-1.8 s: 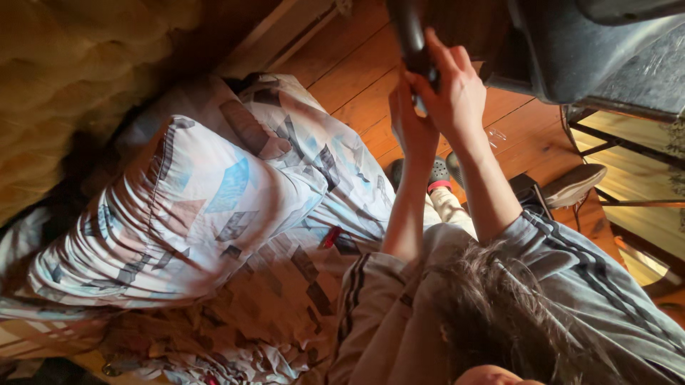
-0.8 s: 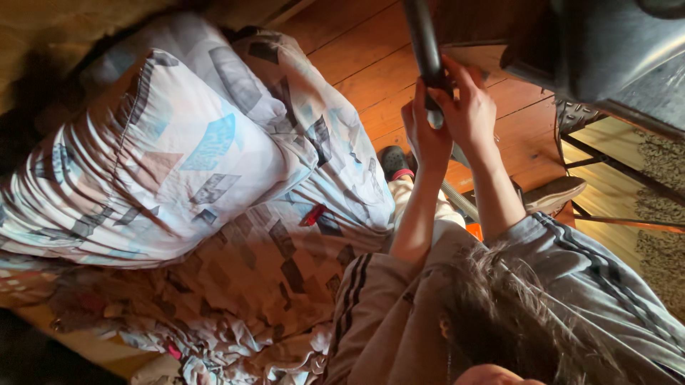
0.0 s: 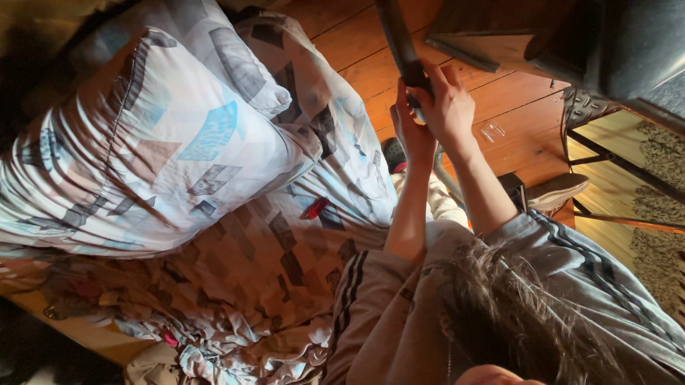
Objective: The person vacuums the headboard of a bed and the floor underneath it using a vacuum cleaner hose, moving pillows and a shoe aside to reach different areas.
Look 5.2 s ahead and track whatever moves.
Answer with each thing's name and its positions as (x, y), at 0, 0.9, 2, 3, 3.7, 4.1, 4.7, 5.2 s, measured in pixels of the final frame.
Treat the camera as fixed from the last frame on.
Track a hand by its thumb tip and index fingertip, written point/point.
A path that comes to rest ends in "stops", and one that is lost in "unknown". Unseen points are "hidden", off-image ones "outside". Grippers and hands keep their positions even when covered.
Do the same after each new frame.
vacuum cleaner hose with dark wand: (407, 60) (403, 64) (411, 58) (427, 44) (429, 42) (432, 45) (440, 39) (446, 32)
left hand: (431, 106)/(399, 82) (432, 105)/(398, 84) (428, 104)/(401, 76) (430, 70)/(413, 44) (418, 59)/(428, 58) (426, 64)/(422, 54) (449, 62)/(427, 29) (459, 44)/(429, 8)
right hand: (413, 90)/(423, 60) (410, 91)/(419, 62) (410, 82)/(419, 57) (434, 74)/(444, 43) (431, 78)/(445, 53) (431, 78)/(448, 55) (429, 84)/(457, 54) (446, 91)/(468, 64)

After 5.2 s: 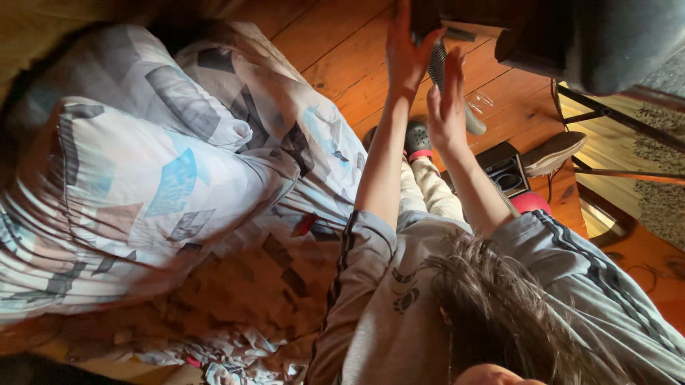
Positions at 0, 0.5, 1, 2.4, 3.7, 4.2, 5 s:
vacuum cleaner hose with dark wand: (426, 19) (434, 19) (424, 19) (445, 109) (458, 142) (445, 114) (416, 122)
left hand: (441, 30)/outside (447, 38)/outside (419, 37)/outside (437, 144)/(428, 117) (447, 174)/(436, 142) (435, 140)/(428, 112) (420, 151)/(405, 128)
right hand: (429, 88)/(452, 54) (433, 75)/(454, 41) (428, 3)/outside (442, 134)/(446, 124) (447, 165)/(469, 146) (439, 135)/(454, 119) (410, 145)/(432, 128)

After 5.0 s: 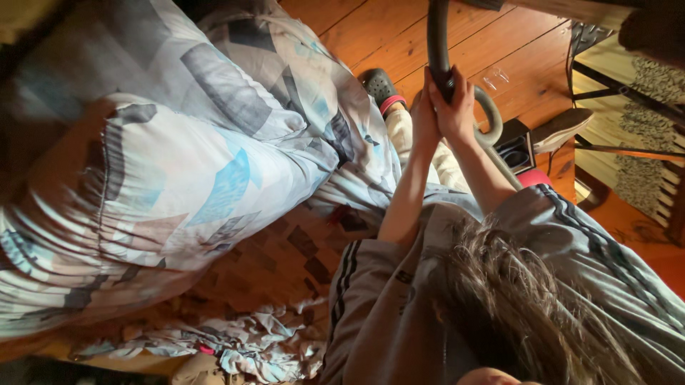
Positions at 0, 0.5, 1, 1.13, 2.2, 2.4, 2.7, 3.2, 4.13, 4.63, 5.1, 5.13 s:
vacuum cleaner hose with dark wand: (440, 59) (444, 37) outside outside outside outside outside outside outside outside outside outside
left hand: (444, 93)/(427, 66) (445, 71)/(429, 37) outside outside outside outside outside (436, 33)/(414, 1) (437, 15)/outside outside outside outside
right hand: (434, 86)/(458, 65) (437, 60)/(463, 33) outside outside outside outside outside (430, 23)/outside outside outside outside outside

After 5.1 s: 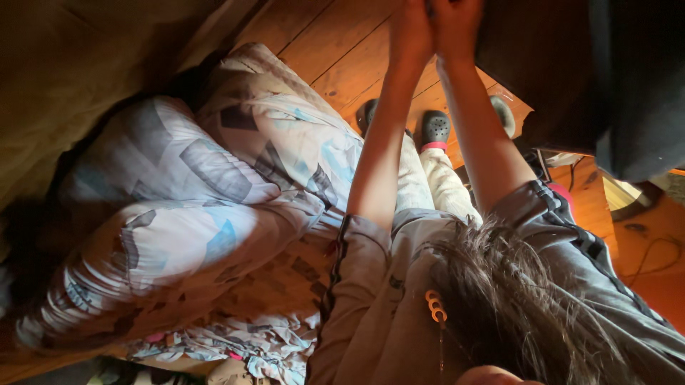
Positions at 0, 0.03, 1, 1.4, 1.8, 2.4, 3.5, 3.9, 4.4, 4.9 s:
vacuum cleaner hose with dark wand: (432, 6) (432, 6) outside outside hidden hidden (446, 84) (414, 123) (358, 73) outside
left hand: (426, 4)/outside (427, 4)/outside (455, 0)/outside outside unknown
right hand: outside outside outside outside outside outside (440, 114)/(461, 74) (413, 168)/(430, 132) (372, 157)/(388, 112) (338, 46)/outside

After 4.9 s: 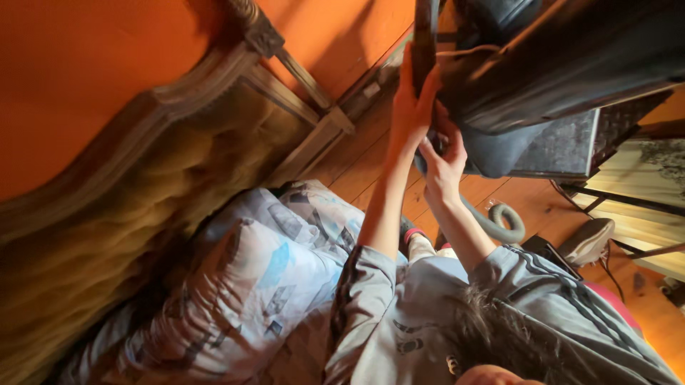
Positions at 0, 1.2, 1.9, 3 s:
vacuum cleaner hose with dark wand: (425, 73) (402, 75) (428, 133) (462, 224)
left hand: (435, 67)/(404, 42) (425, 83)/(379, 69) (458, 151)/(408, 136) (458, 213)/(430, 197)
right hand: (421, 139)/(435, 117) (438, 133)/(444, 117) (469, 188)/(471, 175) (485, 263)/(504, 216)

